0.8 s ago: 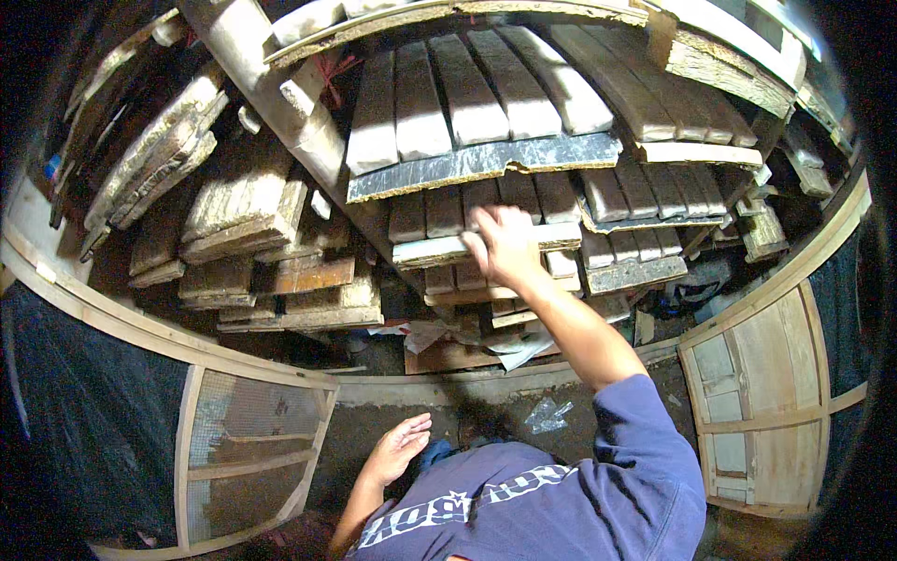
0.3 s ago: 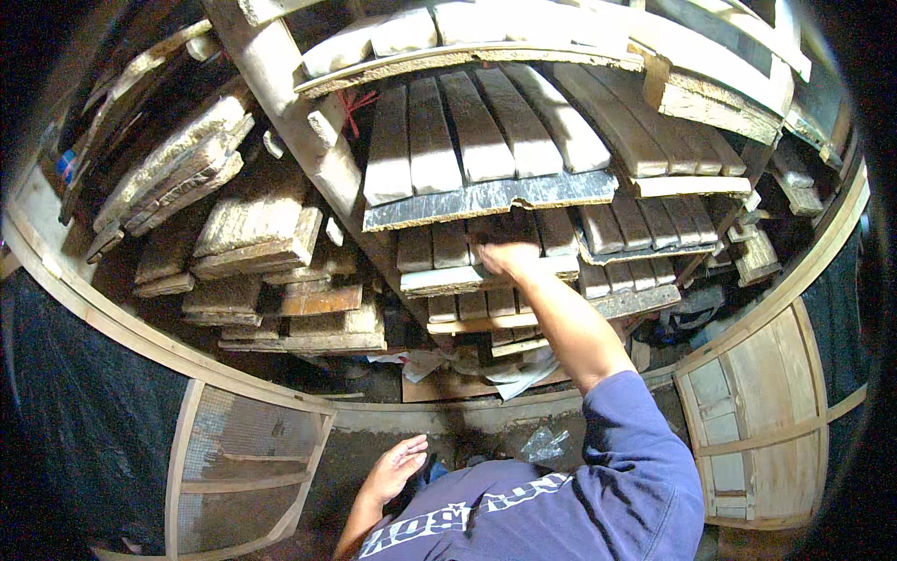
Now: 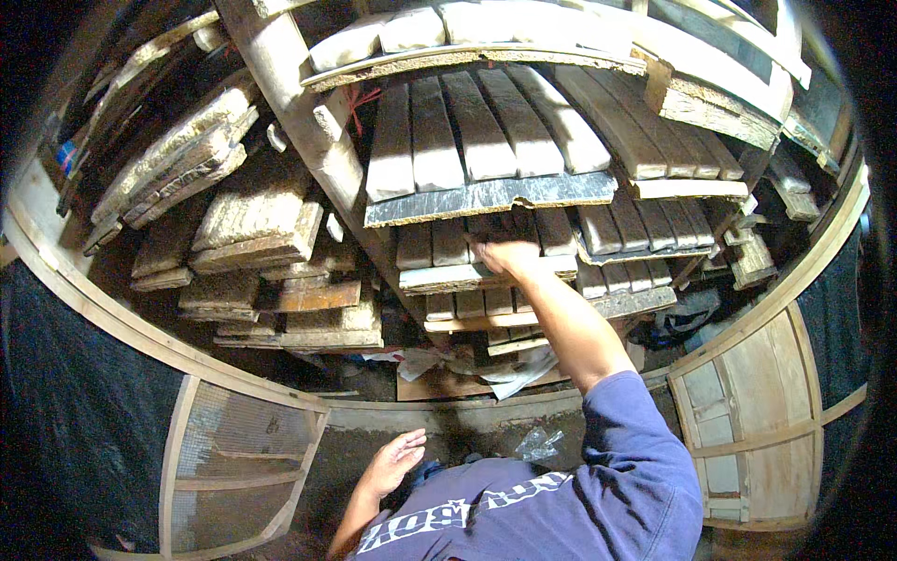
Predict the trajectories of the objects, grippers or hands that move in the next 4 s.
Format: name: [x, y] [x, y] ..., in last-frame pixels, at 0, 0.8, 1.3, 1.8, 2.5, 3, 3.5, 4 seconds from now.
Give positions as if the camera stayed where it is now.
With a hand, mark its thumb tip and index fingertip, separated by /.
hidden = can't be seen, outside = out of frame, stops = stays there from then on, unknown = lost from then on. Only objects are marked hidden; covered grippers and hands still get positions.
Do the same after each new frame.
left hand: [421, 451]/[422, 432] [432, 441]/[434, 421] [438, 440]/[439, 420] [441, 451]/[442, 433] [447, 470]/[447, 452] [458, 466]/[456, 447] [476, 451]/[474, 433] [466, 454]/[464, 434]
right hand: [471, 252]/[485, 234] [512, 309]/[525, 271] [533, 332]/[546, 311] [538, 356]/[529, 362] [533, 327]/[525, 332] [538, 344]/[534, 351] [559, 321]/[555, 317] [515, 186]/[521, 144]

